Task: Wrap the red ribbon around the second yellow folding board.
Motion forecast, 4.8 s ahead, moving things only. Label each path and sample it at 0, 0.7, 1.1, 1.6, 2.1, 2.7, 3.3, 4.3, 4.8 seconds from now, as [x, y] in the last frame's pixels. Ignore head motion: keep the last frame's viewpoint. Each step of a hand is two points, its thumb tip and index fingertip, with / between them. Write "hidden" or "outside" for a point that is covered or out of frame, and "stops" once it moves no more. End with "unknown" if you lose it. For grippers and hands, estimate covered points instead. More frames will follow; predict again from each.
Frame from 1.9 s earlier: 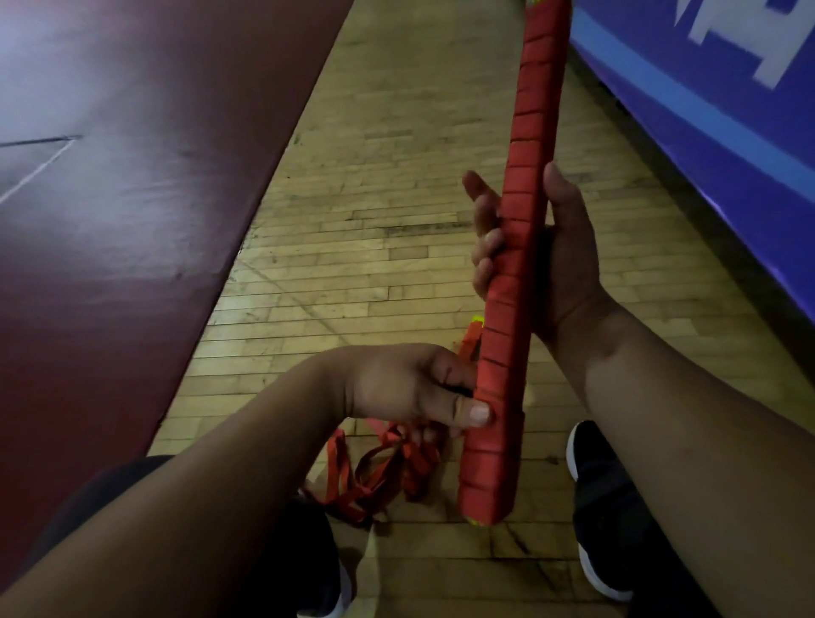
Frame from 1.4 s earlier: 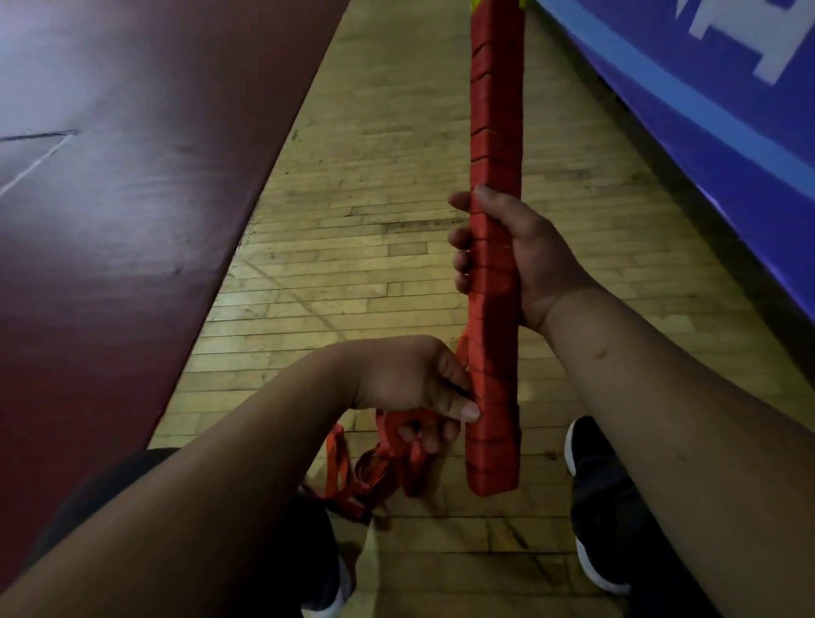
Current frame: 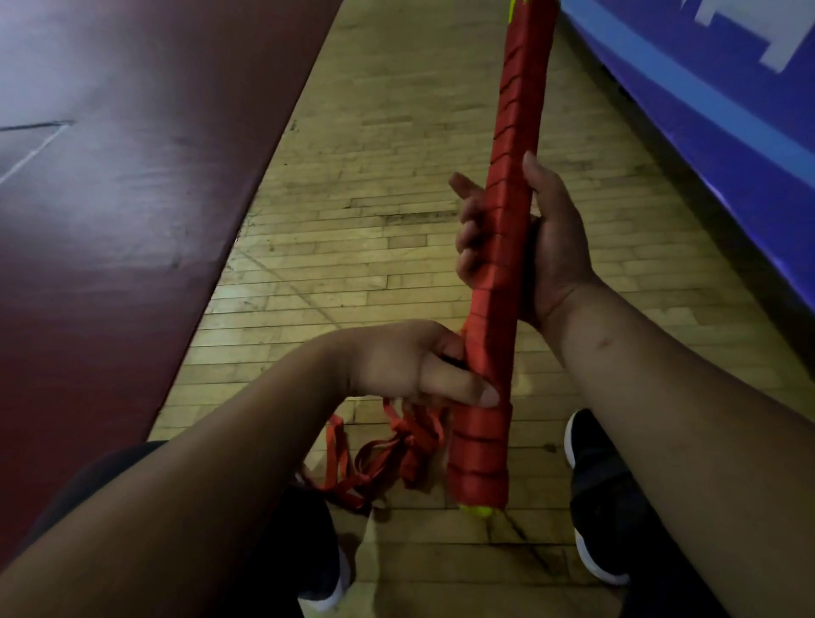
yellow folding board wrapped in red: [507, 242] [508, 253] [481, 240] [483, 226] [490, 250] [479, 249] [480, 250] [497, 223] [499, 258]
left hand: [489, 400]/[466, 401] [490, 394]/[474, 414] [455, 387]/[454, 399] [482, 371]/[431, 390] [470, 403]/[453, 404] [463, 402]/[461, 412] [465, 400]/[464, 410] [470, 369]/[461, 373] [473, 395]/[465, 401]
right hand: [517, 164]/[450, 191] [511, 161]/[458, 183] [452, 191]/[437, 211] [449, 208]/[458, 218] [489, 177]/[435, 199] [451, 208]/[424, 212] [448, 217]/[428, 218] [474, 183]/[465, 194] [492, 174]/[447, 188]

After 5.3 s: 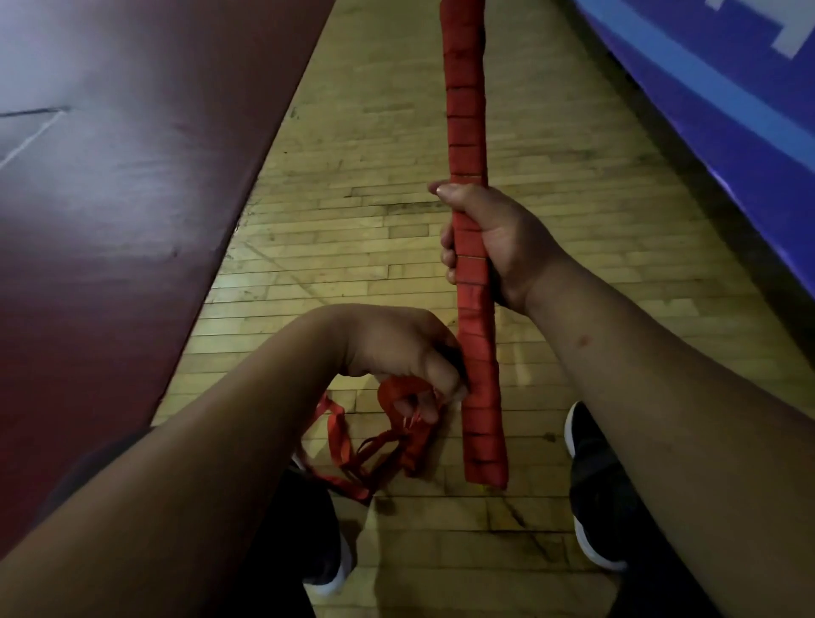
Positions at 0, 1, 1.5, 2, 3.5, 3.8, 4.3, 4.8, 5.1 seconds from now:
yellow folding board wrapped in red: [470, 236] [496, 272] [474, 259] [464, 257] [514, 254] [502, 253] [480, 254] [481, 225] [478, 188]
red ribbon: [373, 443] [373, 455] [378, 447] [376, 452] [382, 446] [383, 444] [378, 438] [371, 459] [360, 484]
left hand: [453, 392]/[462, 392] [478, 391]/[461, 399] [474, 385]/[468, 393] [486, 382]/[467, 396] [494, 372]/[467, 377] [487, 369]/[472, 375] [467, 374]/[459, 375] [506, 355]/[454, 355] [493, 349]/[451, 360]
right hand: [439, 190]/[431, 198] [497, 157]/[425, 181] [434, 217]/[422, 223] [423, 228]/[416, 230] [512, 158]/[445, 174] [475, 181]/[442, 188] [449, 199]/[432, 199] [447, 168]/[443, 180] [433, 139]/[438, 156]

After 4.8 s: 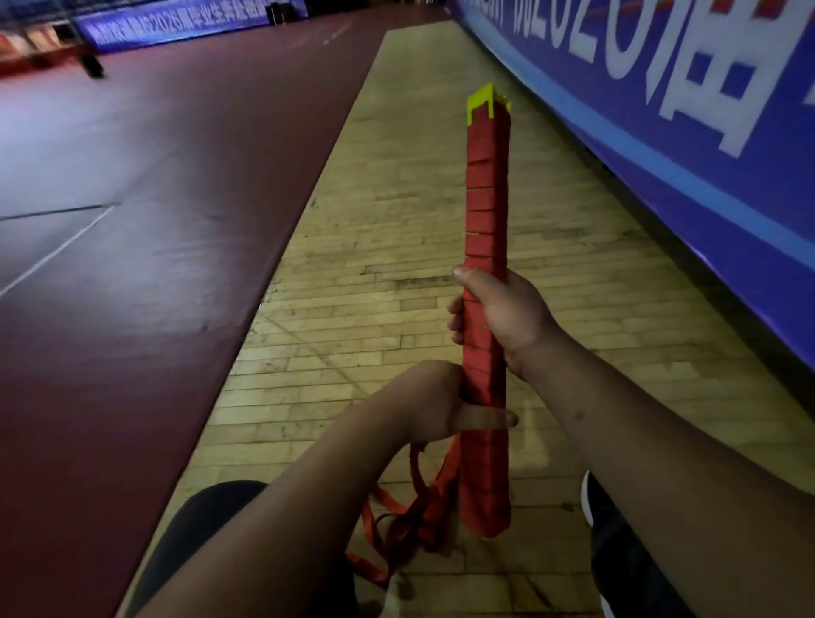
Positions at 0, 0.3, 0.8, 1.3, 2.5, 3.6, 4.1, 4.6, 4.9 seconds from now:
yellow folding board wrapped in red: [484, 312] [480, 288] [499, 242] [470, 324] [466, 348] [466, 340] [466, 347] [476, 348] [482, 347]
red ribbon: [401, 516] [393, 539] [374, 565] [372, 535] [384, 511] [393, 505] [397, 516] [404, 515] [407, 514]
left hand: [512, 419]/[468, 420] [501, 414]/[466, 424] [476, 382]/[437, 405] [451, 453]/[448, 466] [451, 438]/[444, 443] [471, 421]/[452, 433] [469, 444]/[456, 453] [477, 443]/[470, 459] [480, 439]/[475, 458]
right hand: [455, 271]/[452, 277] [445, 256]/[448, 265] [455, 207]/[467, 221] [464, 284]/[421, 296] [430, 304]/[417, 303] [460, 278]/[425, 293] [453, 286]/[419, 279] [457, 294]/[429, 300] [458, 296]/[436, 303]

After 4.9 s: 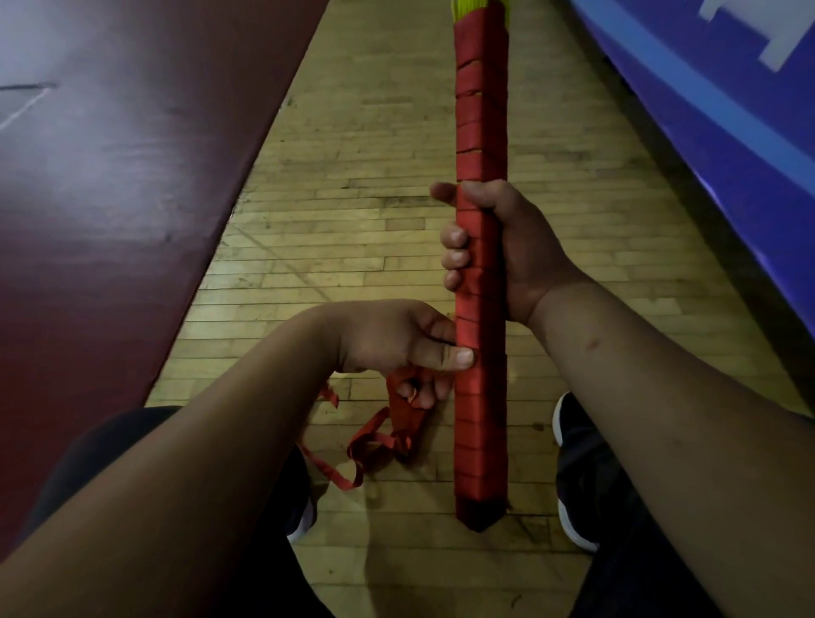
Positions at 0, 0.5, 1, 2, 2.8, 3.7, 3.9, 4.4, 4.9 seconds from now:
yellow folding board wrapped in red: [481, 255] [467, 223] [465, 228] [484, 241] [469, 251] [462, 240] [456, 235] [482, 286] [466, 269]
left hand: [470, 357]/[462, 377] [451, 340]/[445, 357] [469, 335]/[442, 353] [477, 355]/[461, 358] [466, 370]/[464, 370] [479, 348]/[444, 364] [468, 345]/[440, 353] [470, 369]/[476, 373] [455, 362]/[453, 365]
right hand: [458, 191]/[431, 199] [430, 204]/[433, 211] [430, 196]/[436, 203] [469, 165]/[443, 189] [439, 192]/[421, 222] [432, 207]/[441, 212] [428, 213]/[435, 210] [474, 169]/[425, 195] [447, 184]/[415, 196]

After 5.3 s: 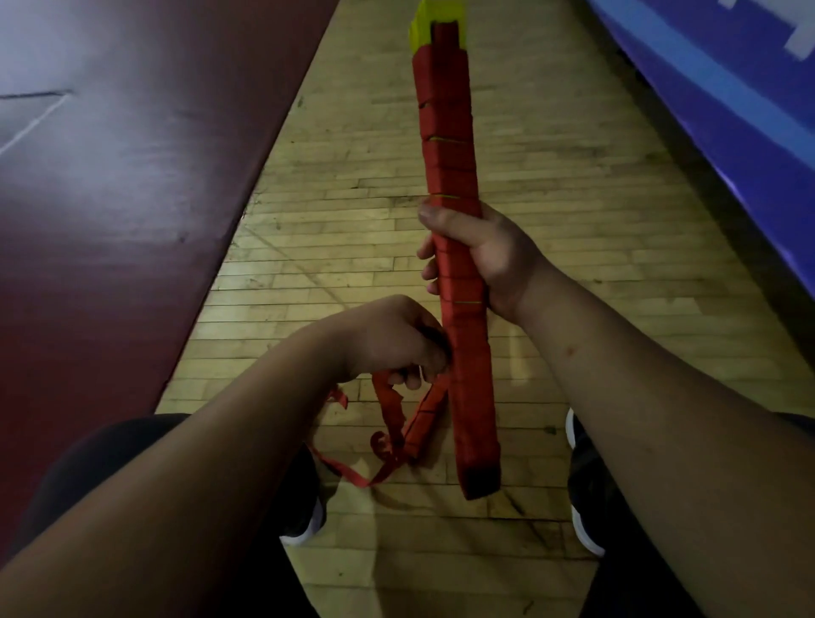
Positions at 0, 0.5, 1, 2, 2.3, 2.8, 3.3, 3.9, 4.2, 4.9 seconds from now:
yellow folding board wrapped in red: [458, 248] [467, 232] [470, 227] [475, 265] [466, 258] [446, 269] [464, 286] [458, 294] [451, 294] [448, 273]
left hand: [434, 362]/[441, 367] [462, 342]/[436, 347] [455, 334]/[437, 351] [477, 376]/[462, 372] [474, 367]/[458, 369] [448, 371]/[448, 370] [454, 350]/[437, 361] [444, 365]/[443, 375] [448, 360]/[438, 374] [462, 338]/[416, 349]
right hand: [420, 213]/[420, 216] [429, 199]/[436, 201] [435, 195]/[447, 199] [453, 183]/[409, 211] [438, 193]/[405, 215] [407, 227]/[412, 239] [441, 195]/[423, 215] [422, 233]/[412, 228] [402, 227]/[416, 229] [434, 195]/[435, 211]

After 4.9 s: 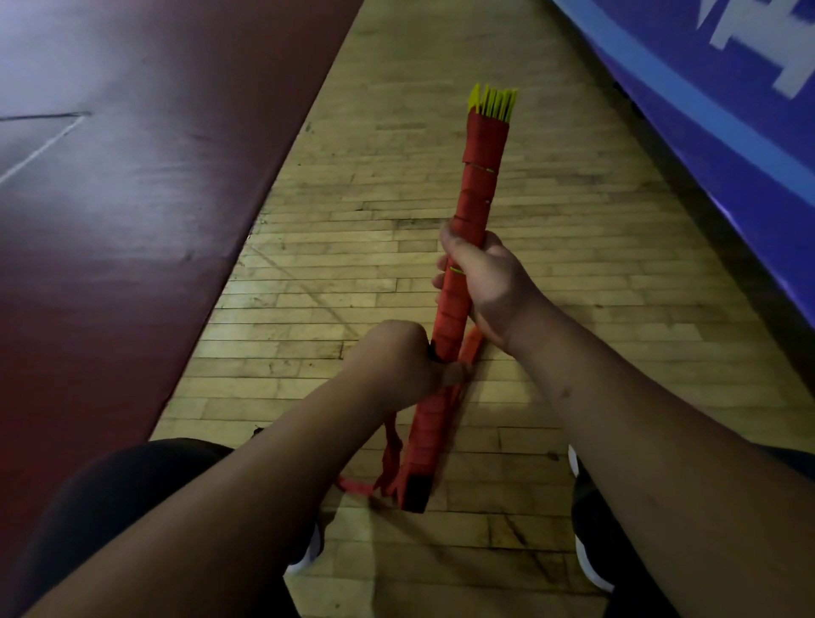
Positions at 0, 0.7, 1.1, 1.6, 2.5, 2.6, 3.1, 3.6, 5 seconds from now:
yellow folding board wrapped in red: [453, 301] [476, 352] [461, 332] [461, 313] [482, 351] [483, 346] [480, 336] [464, 322] [477, 335]
red ribbon: [390, 459] [391, 464] [380, 458] [388, 458] [398, 455] [397, 458] [403, 449] [399, 449] [403, 440]
left hand: [466, 365]/[420, 375] [481, 423]/[461, 424] [453, 403]/[441, 406] [466, 375]/[433, 388] [482, 420]/[472, 415] [481, 420]/[472, 415] [472, 393]/[455, 404] [451, 377]/[439, 391] [461, 387]/[459, 385]
right hand: [440, 226]/[441, 241] [460, 222]/[425, 235] [427, 247]/[422, 253] [432, 244]/[445, 248] [483, 213]/[414, 235] [478, 216]/[423, 234] [448, 235]/[436, 252] [429, 246]/[442, 241] [433, 235]/[429, 242]

